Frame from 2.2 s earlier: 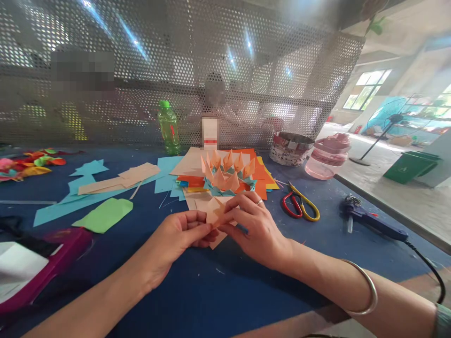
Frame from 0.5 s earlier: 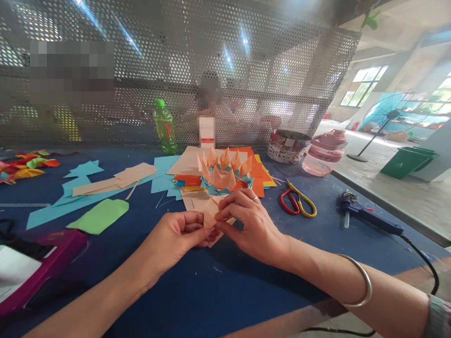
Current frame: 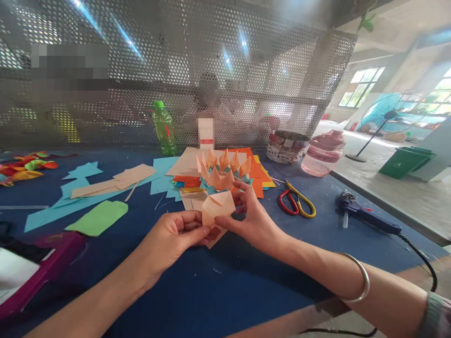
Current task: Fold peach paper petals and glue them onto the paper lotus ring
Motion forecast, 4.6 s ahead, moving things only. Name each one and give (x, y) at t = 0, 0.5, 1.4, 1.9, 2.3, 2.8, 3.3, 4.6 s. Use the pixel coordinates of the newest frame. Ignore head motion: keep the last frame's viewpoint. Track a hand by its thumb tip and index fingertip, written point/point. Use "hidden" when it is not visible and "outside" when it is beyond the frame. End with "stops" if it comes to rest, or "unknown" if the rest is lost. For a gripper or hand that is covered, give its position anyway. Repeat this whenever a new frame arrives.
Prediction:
folded peach paper petal: (217, 207) (219, 208) (216, 211) (216, 210) (217, 206) (218, 207) (215, 205) (206, 202)
left hand: (218, 227)/(220, 223) (219, 225)/(221, 232) (219, 228)/(217, 237) (219, 226)/(215, 234) (218, 223)/(209, 241) (218, 227)/(211, 242) (218, 224)/(205, 242) (207, 219)/(215, 219)
right hand: (216, 220)/(230, 188) (216, 219)/(220, 216) (215, 223)/(217, 219) (219, 215)/(226, 223) (218, 215)/(219, 218) (217, 217)/(218, 230) (217, 212)/(219, 223) (216, 219)/(216, 218)

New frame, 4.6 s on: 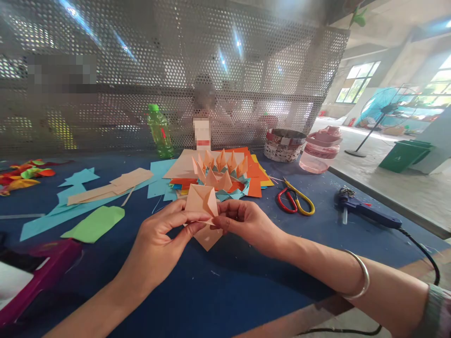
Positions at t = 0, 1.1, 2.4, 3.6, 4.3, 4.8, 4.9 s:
folded peach paper petal: (202, 204) (200, 204) (203, 209) (204, 212) (206, 212) (197, 214) (197, 213)
left hand: (203, 221)/(211, 221) (202, 221)/(208, 223) (207, 225)/(203, 231) (201, 229)/(199, 236) (207, 223)/(203, 227) (207, 222)/(194, 200) (208, 221)/(192, 195)
right hand: (211, 220)/(212, 220) (211, 225)/(215, 227) (212, 230)/(215, 230) (208, 239)/(213, 237) (209, 236)/(214, 240) (208, 239)/(214, 244) (208, 239)/(214, 245)

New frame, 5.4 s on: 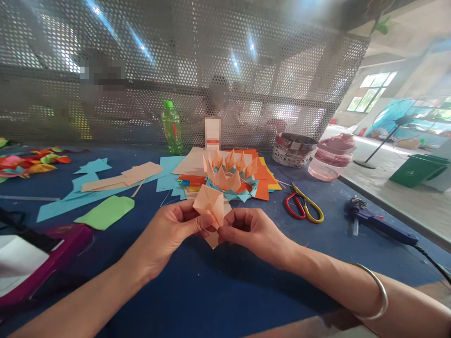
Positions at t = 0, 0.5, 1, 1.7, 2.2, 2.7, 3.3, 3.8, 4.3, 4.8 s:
folded peach paper petal: (210, 204) (212, 203) (214, 207) (207, 204) (201, 201) (215, 212) (216, 215) (213, 215) (210, 213) (213, 227)
left hand: (218, 216)/(216, 216) (216, 212)/(216, 221) (221, 220)/(217, 225) (220, 216)/(215, 223) (213, 208)/(207, 217) (223, 226)/(224, 228) (210, 205)/(222, 230) (223, 223)/(215, 241) (222, 218)/(213, 233) (229, 228)/(220, 236)
right hand: (217, 232)/(224, 236) (216, 231)/(224, 235) (218, 236)/(225, 241) (214, 237)/(219, 243) (215, 233)/(214, 235) (213, 238)/(220, 245) (213, 239)/(222, 248) (211, 242)/(223, 250) (212, 240)/(220, 242) (219, 222)/(224, 227)

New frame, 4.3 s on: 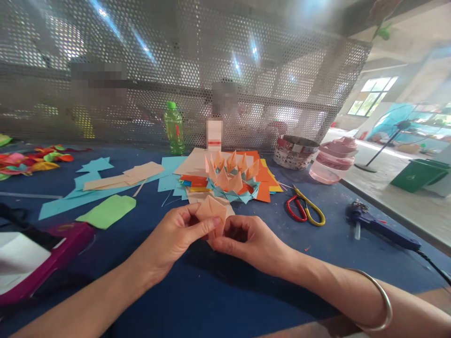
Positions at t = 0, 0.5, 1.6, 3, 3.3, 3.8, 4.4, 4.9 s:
folded peach paper petal: (212, 213) (214, 228) (214, 218) (209, 215) (210, 216) (218, 219) (213, 212) (210, 213)
left hand: (224, 219)/(215, 233) (231, 229)/(221, 237) (217, 216)/(222, 211) (222, 218)/(228, 216) (223, 218)/(230, 213) (225, 222)/(231, 217) (221, 217)/(224, 213) (220, 218)/(223, 212)
right hand: (214, 241)/(221, 243) (221, 222)/(226, 227) (224, 232)/(219, 236) (224, 230)/(219, 229) (223, 230)/(222, 231) (226, 226)/(234, 215) (223, 221)/(227, 224) (225, 219)/(234, 230)

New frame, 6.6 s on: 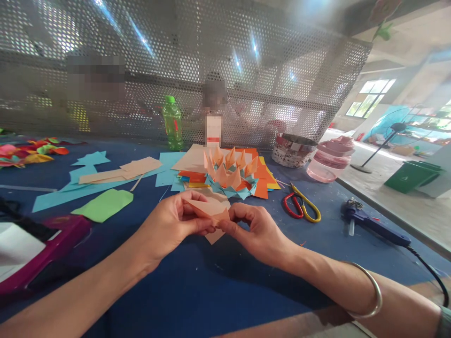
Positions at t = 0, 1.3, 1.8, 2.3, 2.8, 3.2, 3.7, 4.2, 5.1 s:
folded peach paper petal: (209, 209) (212, 200) (207, 194) (220, 207) (218, 211) (219, 210) (219, 213) (224, 202) (227, 203)
left hand: (221, 223)/(210, 208) (207, 197)/(195, 186) (215, 206)/(218, 210) (219, 211)/(219, 224) (220, 218)/(224, 221) (222, 214)/(226, 215) (225, 218)/(226, 219) (223, 216)/(230, 215) (226, 222)/(228, 220)
right hand: (220, 221)/(228, 234) (219, 220)/(229, 228) (223, 219)/(223, 214) (226, 217)/(217, 219) (225, 219)/(216, 224) (222, 218)/(217, 220) (224, 217)/(221, 221) (226, 213)/(226, 217) (226, 214)/(229, 219)

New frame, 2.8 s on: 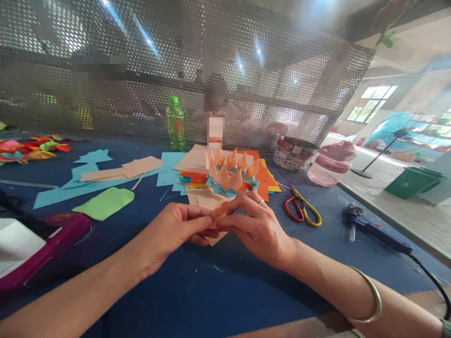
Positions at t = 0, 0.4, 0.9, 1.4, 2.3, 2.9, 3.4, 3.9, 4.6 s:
folded peach paper petal: (219, 212) (220, 211) (220, 215) (225, 204) (228, 205) (227, 206) (225, 205) (227, 204) (229, 205)
left hand: (221, 219)/(225, 223) (223, 216)/(227, 217) (226, 220)/(227, 220) (225, 218)/(231, 217) (227, 224)/(229, 222) (226, 226)/(224, 234) (225, 221)/(227, 230) (225, 222)/(228, 231) (226, 223)/(226, 234)
right hand: (226, 221)/(218, 226) (223, 220)/(218, 221) (226, 218)/(222, 223) (227, 215)/(227, 218) (227, 216)/(231, 221) (226, 216)/(233, 221) (224, 215)/(234, 190) (224, 218)/(222, 218) (223, 216)/(222, 221)

